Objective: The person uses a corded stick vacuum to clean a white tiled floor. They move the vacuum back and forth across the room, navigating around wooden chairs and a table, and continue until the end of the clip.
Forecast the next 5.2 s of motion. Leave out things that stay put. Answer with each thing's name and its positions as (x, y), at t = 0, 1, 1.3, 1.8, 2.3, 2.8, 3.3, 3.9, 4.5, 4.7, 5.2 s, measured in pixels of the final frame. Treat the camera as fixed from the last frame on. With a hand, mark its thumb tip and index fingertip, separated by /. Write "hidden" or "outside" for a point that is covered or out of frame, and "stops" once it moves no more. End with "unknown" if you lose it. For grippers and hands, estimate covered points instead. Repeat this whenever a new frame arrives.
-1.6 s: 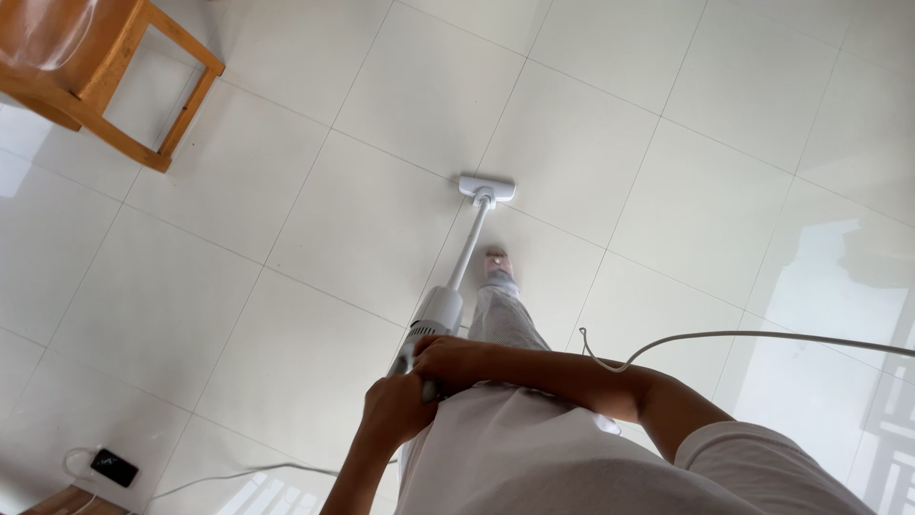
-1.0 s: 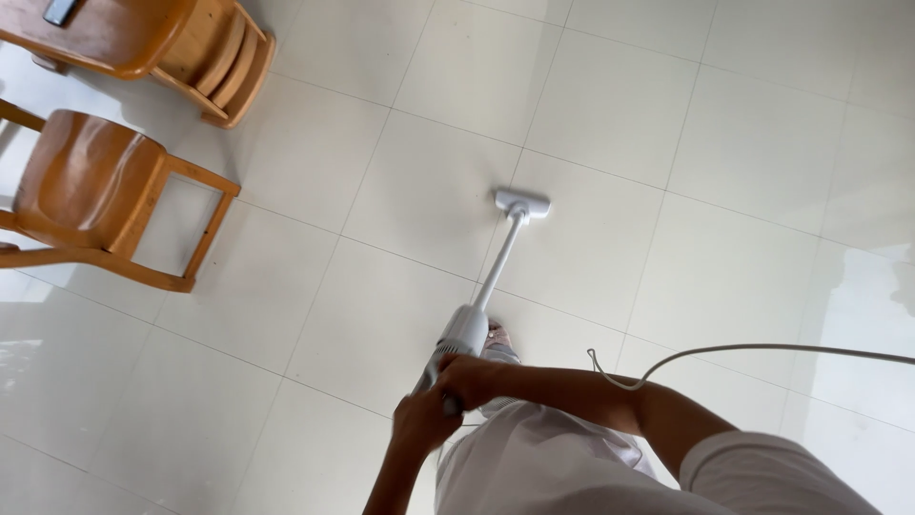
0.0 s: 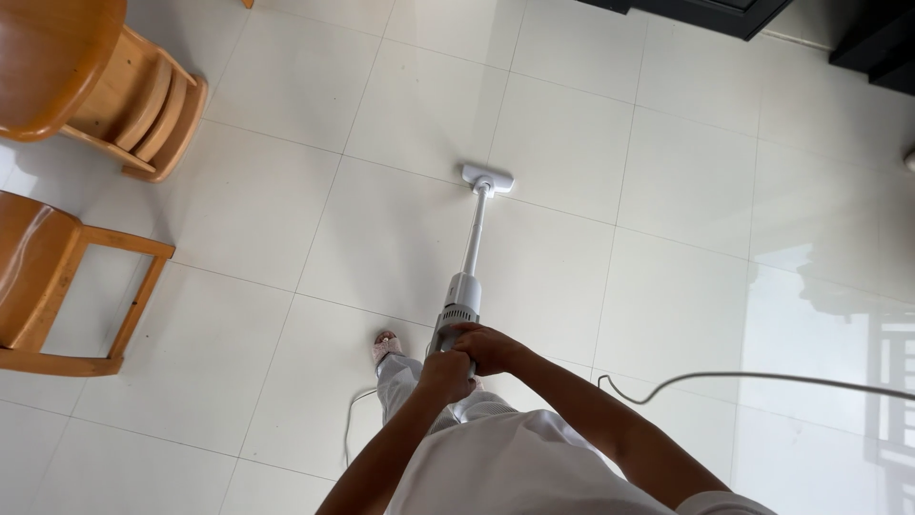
white corded stick vacuum: (465, 286) (368, 232) (311, 261) (333, 235) (406, 126) (359, 154) (414, 104) (401, 130) (265, 315) (265, 296) (335, 168)
left hand: (473, 381)/(460, 376) (379, 321)/(375, 318) (308, 357)/(306, 358) (341, 318)/(334, 321) (421, 197)/(414, 198) (353, 224)/(342, 228) (426, 172)/(414, 166) (400, 210)/(391, 206) (235, 442)/(226, 440) (238, 412)/(227, 415) (333, 247)/(324, 248)
right hand: (467, 367)/(458, 361) (386, 316)/(372, 307) (317, 351)/(301, 347) (349, 313)/(331, 304) (425, 198)/(415, 193) (350, 238)/(348, 236) (425, 180)/(413, 171) (404, 204)/(398, 190) (242, 414)/(235, 412) (258, 388)/(243, 382) (335, 245)/(329, 229)

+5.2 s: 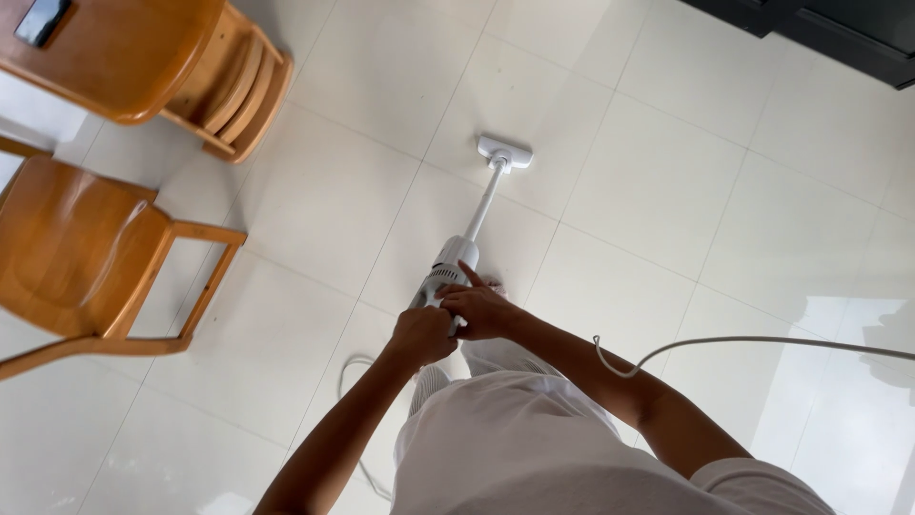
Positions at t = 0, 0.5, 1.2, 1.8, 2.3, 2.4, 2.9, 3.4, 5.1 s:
white corded stick vacuum: (462, 249) (532, 175) (450, 375) (475, 388) (567, 251) (584, 228) (580, 252) (514, 411) hidden
left hand: (453, 341)/(440, 335) (537, 265)/(530, 257) (418, 503)/(408, 486) (446, 510)/(428, 498) (555, 343)/(541, 332) (574, 316)/(559, 307) (560, 344)/(550, 337) outside/(467, 513) unknown
right hand: (451, 334)/(447, 316) (542, 251)/(531, 237) (432, 468)/(425, 450) (455, 477)/(449, 465) (555, 331)/(540, 309) (572, 307)/(559, 285) (557, 339)/(560, 317) (485, 506)/(485, 490) unknown

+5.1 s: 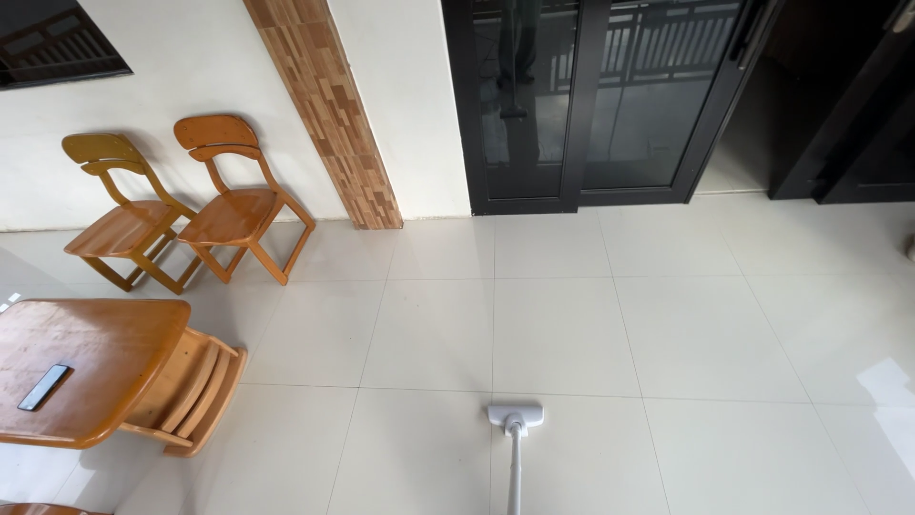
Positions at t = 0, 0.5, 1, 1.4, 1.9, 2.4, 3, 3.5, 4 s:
white corded stick vacuum: hidden (524, 372) (520, 352) (513, 362) (531, 339) (569, 433) (590, 411) (609, 459) (607, 448)

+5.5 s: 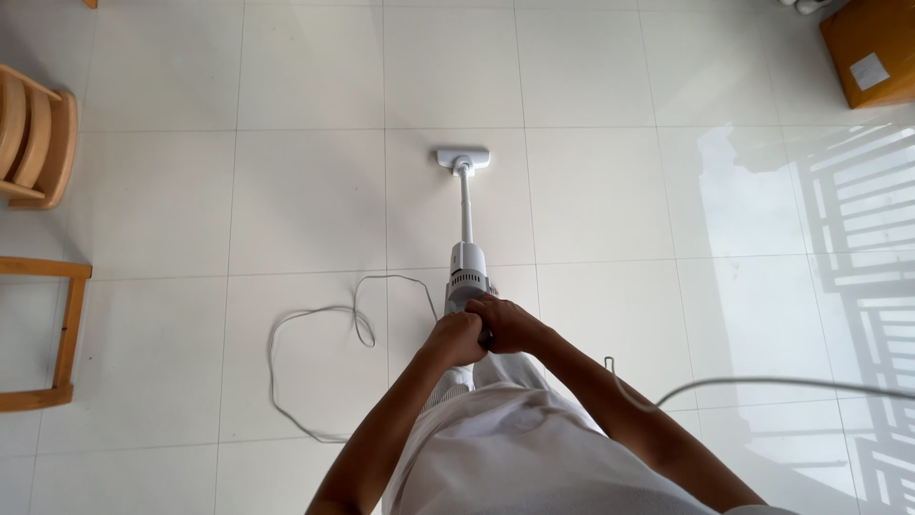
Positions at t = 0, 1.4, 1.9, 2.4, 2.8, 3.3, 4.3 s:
white corded stick vacuum: (466, 253) (503, 294) (511, 380) (542, 422) outside outside outside
left hand: (481, 348)/(474, 343) (513, 389)/(504, 393) (531, 499)/(518, 494) outside outside outside outside
right hand: (486, 340)/(463, 307) (525, 383)/(503, 354) (540, 483)/(514, 451) (563, 509)/(534, 482) outside outside outside

